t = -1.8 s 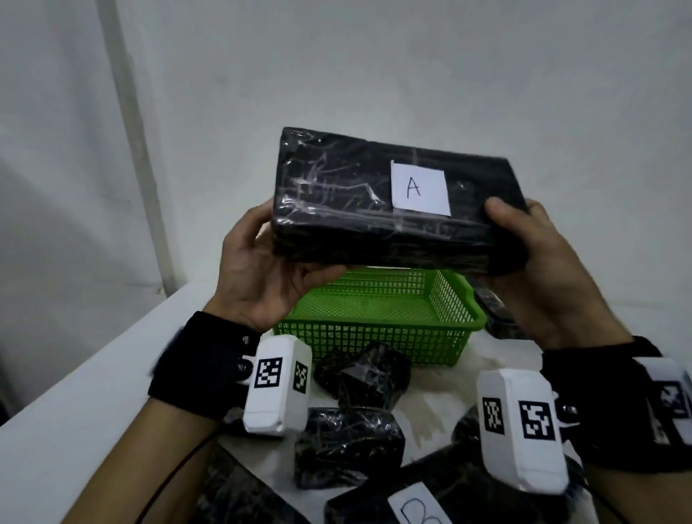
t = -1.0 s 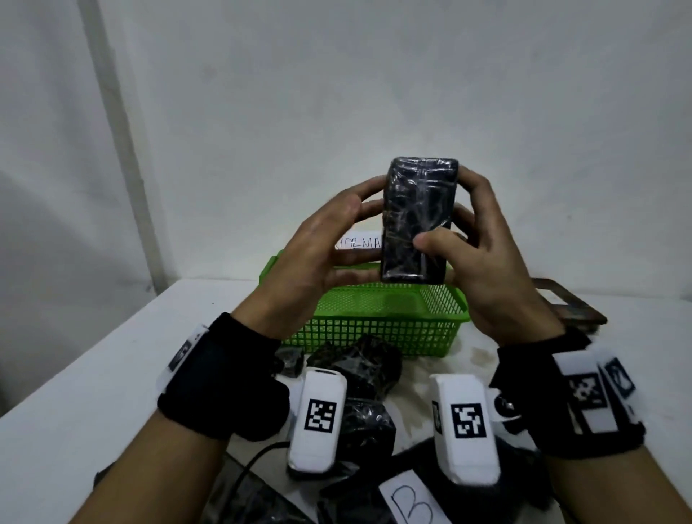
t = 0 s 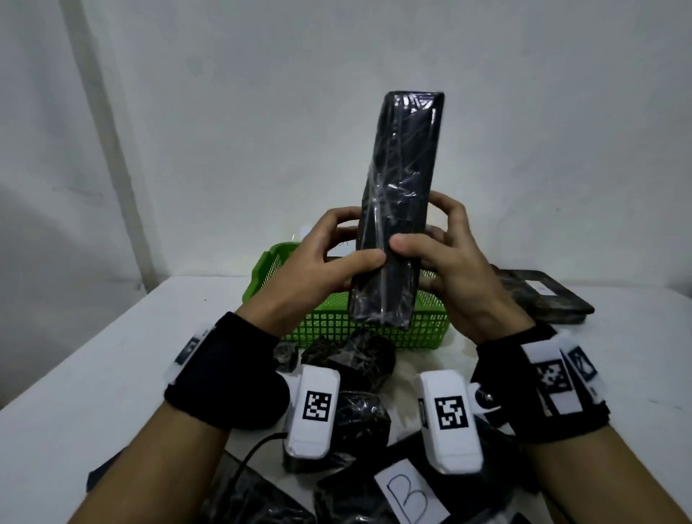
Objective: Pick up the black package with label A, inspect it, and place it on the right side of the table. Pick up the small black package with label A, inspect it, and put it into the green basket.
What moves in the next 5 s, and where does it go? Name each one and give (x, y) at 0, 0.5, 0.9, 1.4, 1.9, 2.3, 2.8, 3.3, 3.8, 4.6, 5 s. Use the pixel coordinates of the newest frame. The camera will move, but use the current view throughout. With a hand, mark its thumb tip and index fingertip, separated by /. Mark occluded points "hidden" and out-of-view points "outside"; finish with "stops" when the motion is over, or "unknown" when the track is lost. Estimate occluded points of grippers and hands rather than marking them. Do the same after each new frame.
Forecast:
thick black package with label A: (397, 208) (412, 201) (408, 217) (369, 203) (381, 222) (358, 222) (432, 218) (620, 285) (575, 335) (558, 325) (558, 325)
small black package with label A: (360, 359) (360, 359) (360, 359) (360, 359) (360, 359) (360, 359) (360, 359) (360, 359) (360, 359) (360, 359) (340, 364)
left hand: (384, 252)/(376, 208) (356, 264)/(374, 217) (349, 212)/(368, 207) (365, 251)/(350, 194) (321, 181)/(364, 180) (333, 204)/(343, 186) (334, 210)/(329, 182) (530, 253)/(535, 249) (544, 338)/(521, 336) (431, 266)/(427, 277) (271, 354)/(269, 343)
right hand: (394, 242)/(418, 191) (449, 208)/(435, 164) (411, 231)/(424, 166) (426, 198)/(412, 179) (367, 287)/(414, 171) (375, 304)/(424, 171) (446, 270)/(508, 172) (613, 319)/(637, 242) (583, 363)/(586, 316) (483, 277)/(469, 262) (330, 383)/(299, 347)

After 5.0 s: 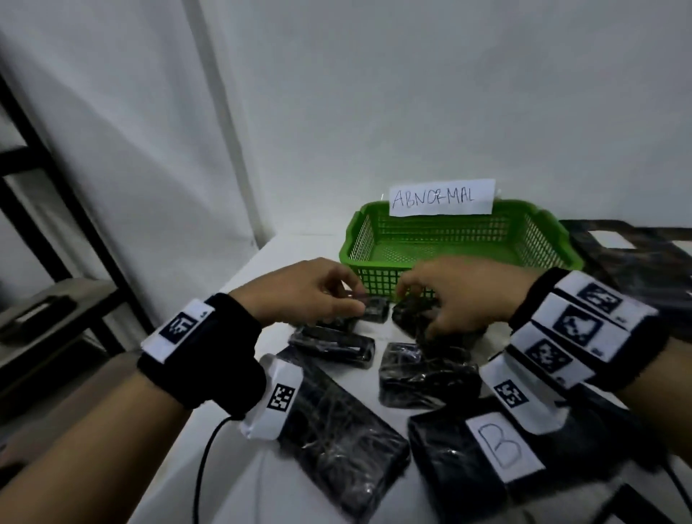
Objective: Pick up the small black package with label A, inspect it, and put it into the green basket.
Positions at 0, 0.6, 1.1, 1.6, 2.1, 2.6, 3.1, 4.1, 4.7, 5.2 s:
small black package with label A: (430, 321) (446, 286) (412, 207) (457, 188) (462, 201) (474, 207) (471, 205) (461, 201) (469, 217) (464, 213)
left hand: (369, 306)/(366, 296) (400, 238)/(403, 256) (396, 174)/(372, 202) (440, 183)/(436, 183) (446, 204)/(439, 187) (453, 207)/(450, 170) (453, 218)/(437, 163) (428, 196)/(420, 176) (449, 207)/(441, 198) (448, 192)/(438, 176)
right hand: (422, 336)/(393, 302) (465, 309)/(435, 263) (456, 190)/(448, 179) (475, 179)/(464, 182) (461, 201)/(470, 184) (479, 200)/(472, 188) (481, 178)/(469, 184) (459, 207)/(461, 178) (467, 206)/(464, 197) (477, 204)/(482, 174)

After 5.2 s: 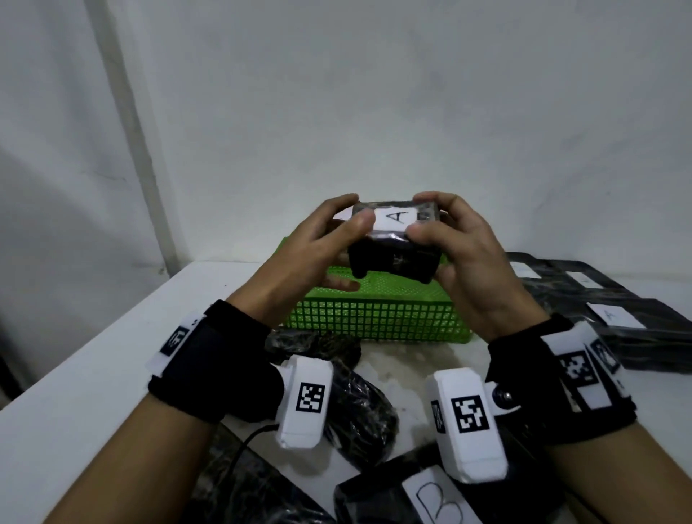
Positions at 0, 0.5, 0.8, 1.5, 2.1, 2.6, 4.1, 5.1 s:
small black package with label A: (395, 239) (393, 234) (397, 217) (388, 216) (406, 244) (406, 226) (407, 235) (406, 232)
left hand: (377, 213)/(367, 198) (382, 237)/(361, 214) (360, 236)/(369, 195) (360, 202)/(370, 184) (385, 246)/(379, 209) (388, 264)/(384, 186) (385, 264)/(382, 198) (389, 253)/(379, 185)
right hand: (407, 228)/(411, 198) (398, 230)/(413, 208) (417, 209)/(428, 198) (380, 250)/(415, 172) (399, 233)/(410, 199) (421, 209)/(390, 217) (423, 202)/(398, 218) (409, 225)/(421, 197)

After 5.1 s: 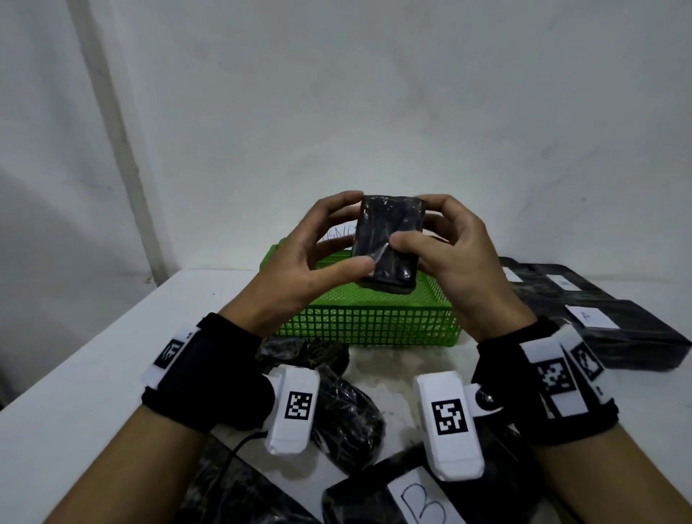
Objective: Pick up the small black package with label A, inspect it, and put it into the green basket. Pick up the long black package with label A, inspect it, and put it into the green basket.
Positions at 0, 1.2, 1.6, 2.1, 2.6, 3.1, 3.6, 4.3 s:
small black package with label A: (388, 242) (412, 268) (414, 271) (412, 267) (416, 275) stops
long flat black package with red label A: (240, 489) (240, 489) (240, 489) (240, 489) (240, 489) (240, 506) (231, 316) (393, 226)
left hand: (372, 263)/(362, 196) (386, 303)/(386, 288) (384, 303)/(386, 303) (386, 306)/(388, 297) (323, 237)/(323, 243) (167, 440)/(163, 404) (131, 323)/(133, 285) (345, 204)/(341, 201)
right hand: (392, 235)/(403, 207) (410, 274)/(417, 254) (412, 278)/(406, 253) (415, 283)/(402, 238) (347, 236)/(353, 236) outside/(234, 439) (168, 306)/(220, 307) (438, 230)/(458, 179)

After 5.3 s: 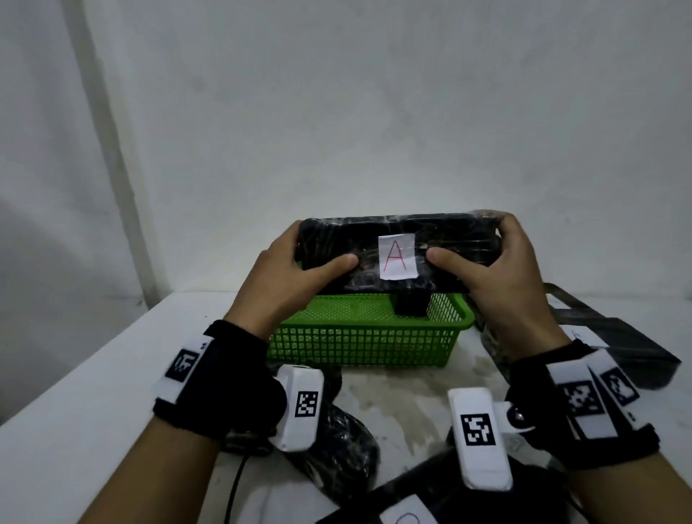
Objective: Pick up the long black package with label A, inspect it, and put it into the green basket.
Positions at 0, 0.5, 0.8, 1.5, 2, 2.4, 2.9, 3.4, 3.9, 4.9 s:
long flat black package with red label A: (398, 254) (400, 256) (397, 243) (402, 257) (391, 270) (404, 251) (398, 238) (406, 248) (378, 251) (393, 247)
left hand: (354, 252)/(335, 230) (357, 241)/(336, 249) (340, 228)/(335, 224) (364, 258)/(333, 194) (347, 260)/(350, 234) (350, 236)/(344, 228) (332, 219)/(326, 203) (352, 255)/(334, 217) (370, 237)/(366, 209) (393, 287)/(382, 242)
right hand: (429, 248)/(458, 223) (450, 237)/(463, 243) (443, 240)/(462, 238) (436, 259)/(468, 213) (430, 241)/(448, 217) (442, 252)/(469, 242) (432, 256)/(469, 243) (446, 247)/(479, 208) (393, 276)/(431, 197) (408, 244)/(420, 213)

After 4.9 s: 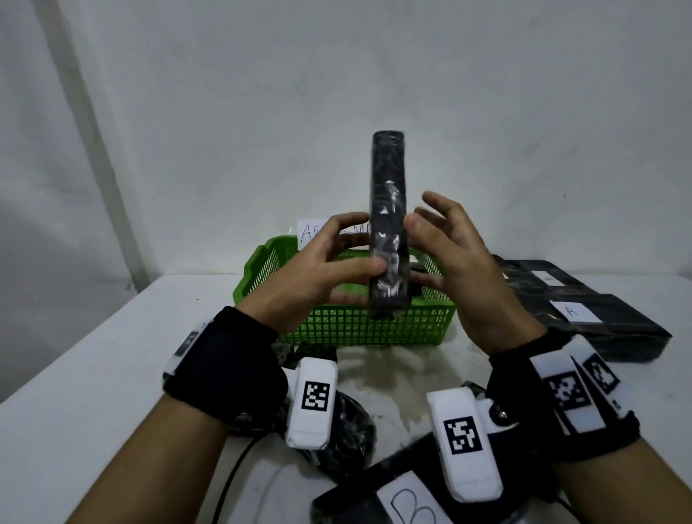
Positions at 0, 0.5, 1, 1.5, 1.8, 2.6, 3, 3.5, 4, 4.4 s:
long flat black package with red label A: (388, 224) (408, 226) (398, 224) (366, 254) (356, 238) (419, 184) (410, 218) (387, 202) (389, 222) (362, 235)
left hand: (389, 265)/(377, 219) (394, 275)/(391, 213) (365, 274)/(370, 215) (342, 212)/(358, 244) (350, 213)/(340, 211) (377, 272)/(378, 182) (406, 275)/(383, 166) (333, 210)/(345, 153) (333, 215)/(334, 206) (312, 224)/(306, 217)
right hand: (404, 220)/(416, 188) (395, 240)/(427, 185) (435, 220)/(409, 196) (372, 257)/(383, 247) (367, 254)/(371, 242) (486, 152)/(430, 145) (420, 216)/(423, 187) (418, 215)/(458, 182) (431, 235)/(438, 228) (395, 250)/(439, 193)

